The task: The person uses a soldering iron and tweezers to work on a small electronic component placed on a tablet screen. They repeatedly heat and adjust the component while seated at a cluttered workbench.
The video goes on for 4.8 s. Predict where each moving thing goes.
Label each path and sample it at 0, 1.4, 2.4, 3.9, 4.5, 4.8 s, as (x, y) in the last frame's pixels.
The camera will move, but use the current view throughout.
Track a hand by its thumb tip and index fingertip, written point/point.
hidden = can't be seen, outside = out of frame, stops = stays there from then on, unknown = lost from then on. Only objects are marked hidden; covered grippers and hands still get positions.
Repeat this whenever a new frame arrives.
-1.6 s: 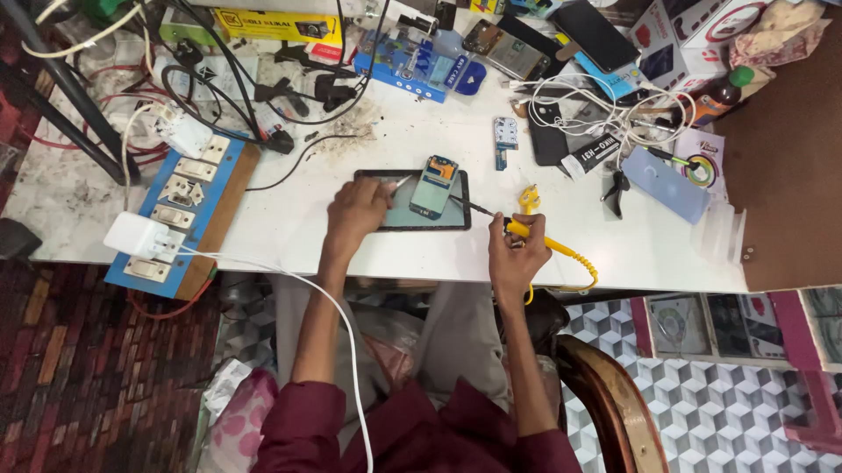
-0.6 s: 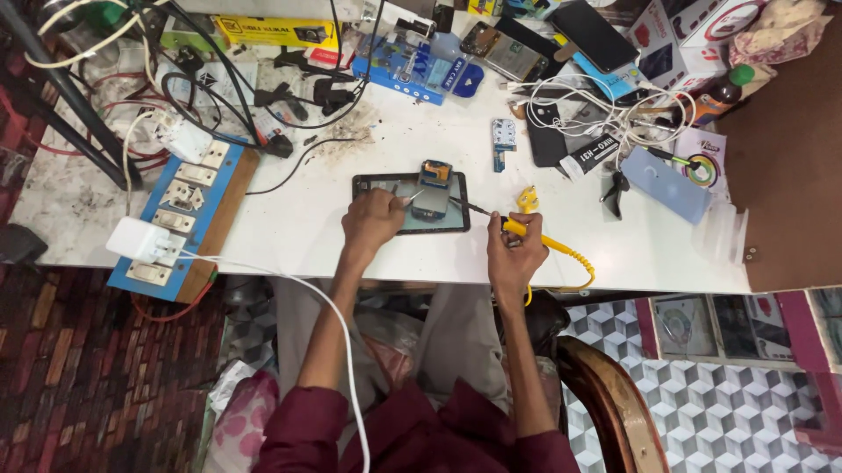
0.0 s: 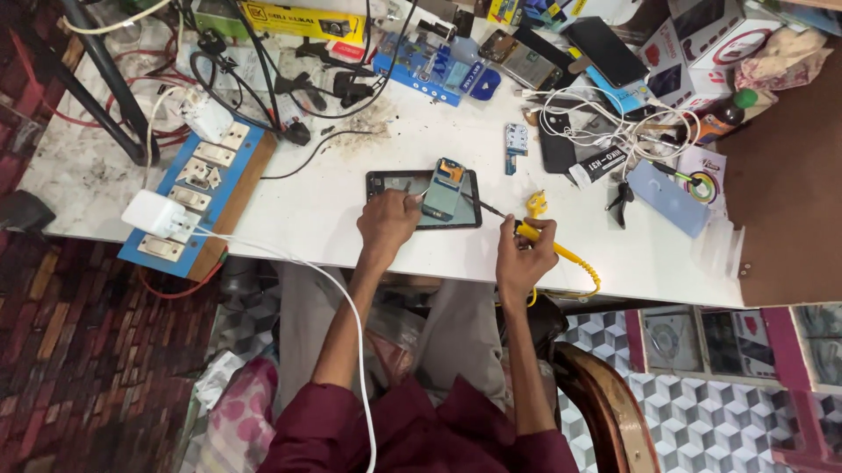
right hand: (510, 217)/(525, 226) (490, 222)/(506, 227) (497, 226)/(511, 233) stops

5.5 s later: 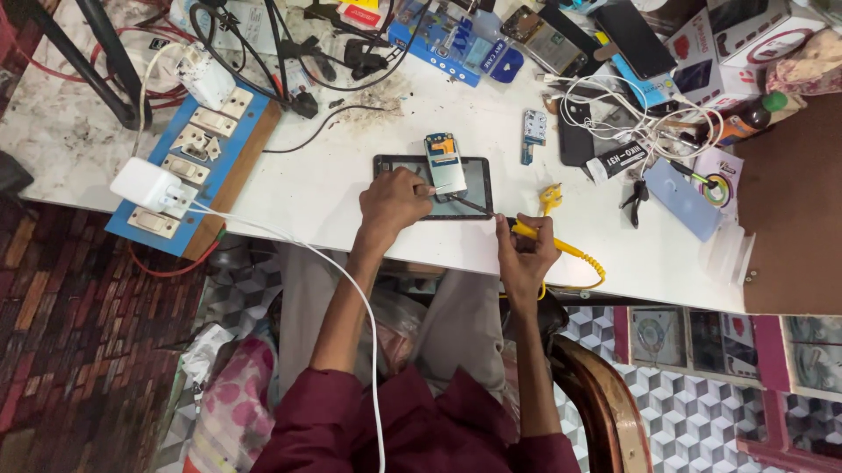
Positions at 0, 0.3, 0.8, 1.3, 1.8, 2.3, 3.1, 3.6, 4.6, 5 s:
left hand: (419, 195)/(427, 203) (422, 193)/(428, 196) (423, 193)/(427, 197) (428, 191)/(418, 207) (437, 185)/(424, 208) (430, 184)/(420, 210) stops

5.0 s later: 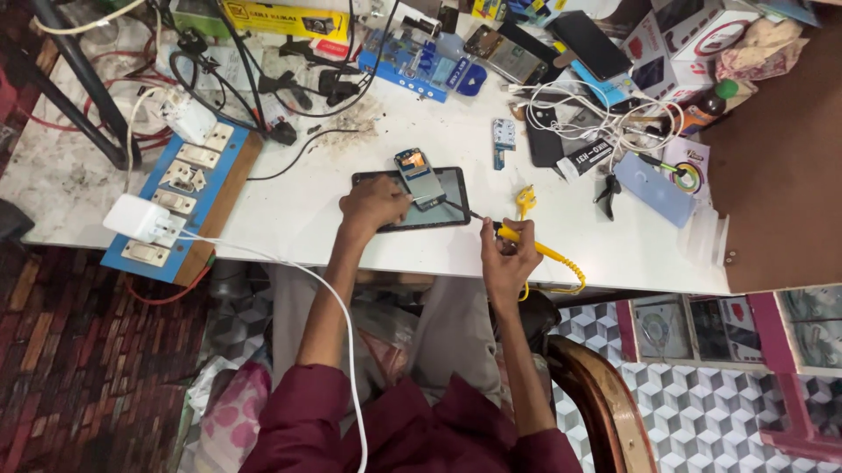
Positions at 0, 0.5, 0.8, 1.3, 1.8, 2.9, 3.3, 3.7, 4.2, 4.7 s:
yellow soldering iron: (508, 234) (511, 236) (512, 236) (514, 239) (520, 240) (545, 221) (549, 236) (527, 243) (536, 236) (536, 236)
right hand: (487, 221)/(501, 228) (492, 222)/(505, 229) (493, 221)/(506, 231) (493, 224)/(507, 233) (503, 224)/(517, 235) (527, 205)/(541, 215) (540, 219)/(548, 229) (509, 229)/(518, 233) (519, 220)/(533, 226) (524, 220)/(527, 229)

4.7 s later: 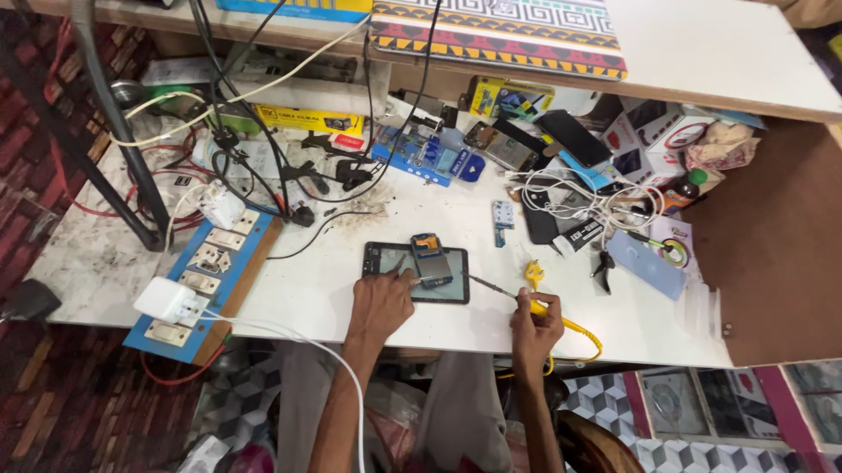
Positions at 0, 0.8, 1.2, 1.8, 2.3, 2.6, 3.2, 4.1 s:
right hand: (522, 291)/(526, 299) (512, 295)/(519, 303) (514, 292)/(523, 303) (508, 294)/(521, 304) (500, 293)/(515, 300) (498, 292)/(513, 299) (499, 295)/(512, 302) (536, 282)/(537, 283)

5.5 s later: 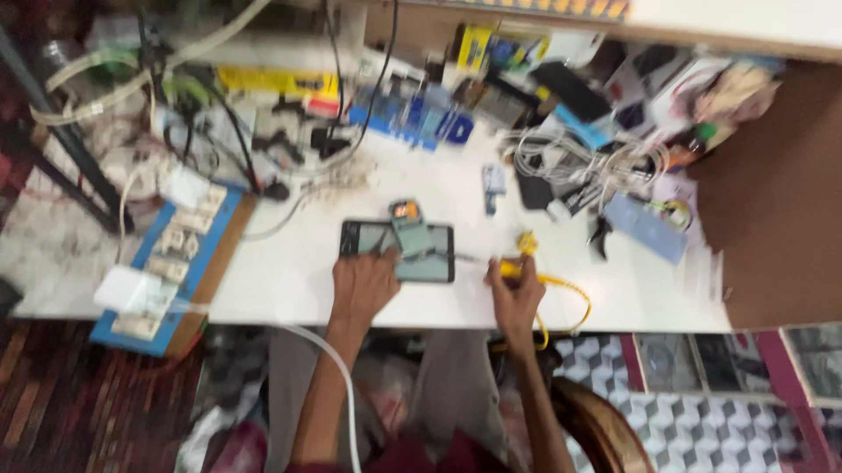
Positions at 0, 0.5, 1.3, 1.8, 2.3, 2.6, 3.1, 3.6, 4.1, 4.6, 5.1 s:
yellow soldering iron: (509, 269) (508, 261) (507, 267) (506, 266) (508, 268) (507, 269) (506, 265) (504, 267) (504, 270) (519, 263) (496, 249)
right hand: (494, 260)/(508, 261) (488, 252)/(501, 256) (484, 255)/(498, 261) (485, 254)/(500, 260) (487, 257)/(502, 263) (485, 258)/(501, 265) (483, 255)/(497, 261) (483, 257)/(498, 262) (483, 260)/(498, 266) (499, 251)/(514, 255) (476, 237)/(490, 243)

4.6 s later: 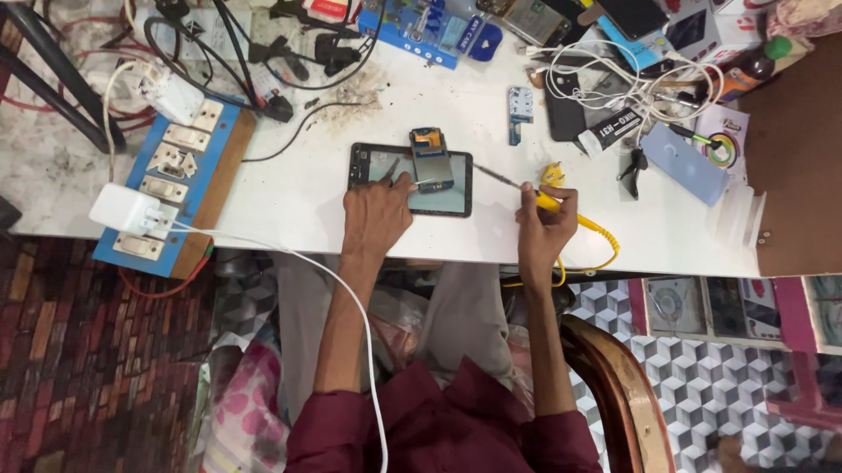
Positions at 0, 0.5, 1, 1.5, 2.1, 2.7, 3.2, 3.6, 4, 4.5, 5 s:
yellow soldering iron: (546, 201) (522, 185) (511, 184) (499, 187) (501, 187) (537, 192) (535, 201) (525, 203) stops
left hand: (409, 186)/(402, 186) (405, 188)/(400, 187) (408, 190)/(401, 192) (409, 191)/(403, 190) (403, 187)/(400, 188) (402, 188)/(399, 186) (390, 186)/(396, 178) (398, 179)/(400, 176) (402, 175)/(394, 173) stops
right hand: (526, 186)/(542, 192) (501, 170)/(516, 178) (487, 172)/(505, 178) (477, 177)/(495, 180) (482, 177)/(498, 173) (520, 173)/(533, 182) (517, 186)/(531, 193) (505, 189)/(519, 196) stops

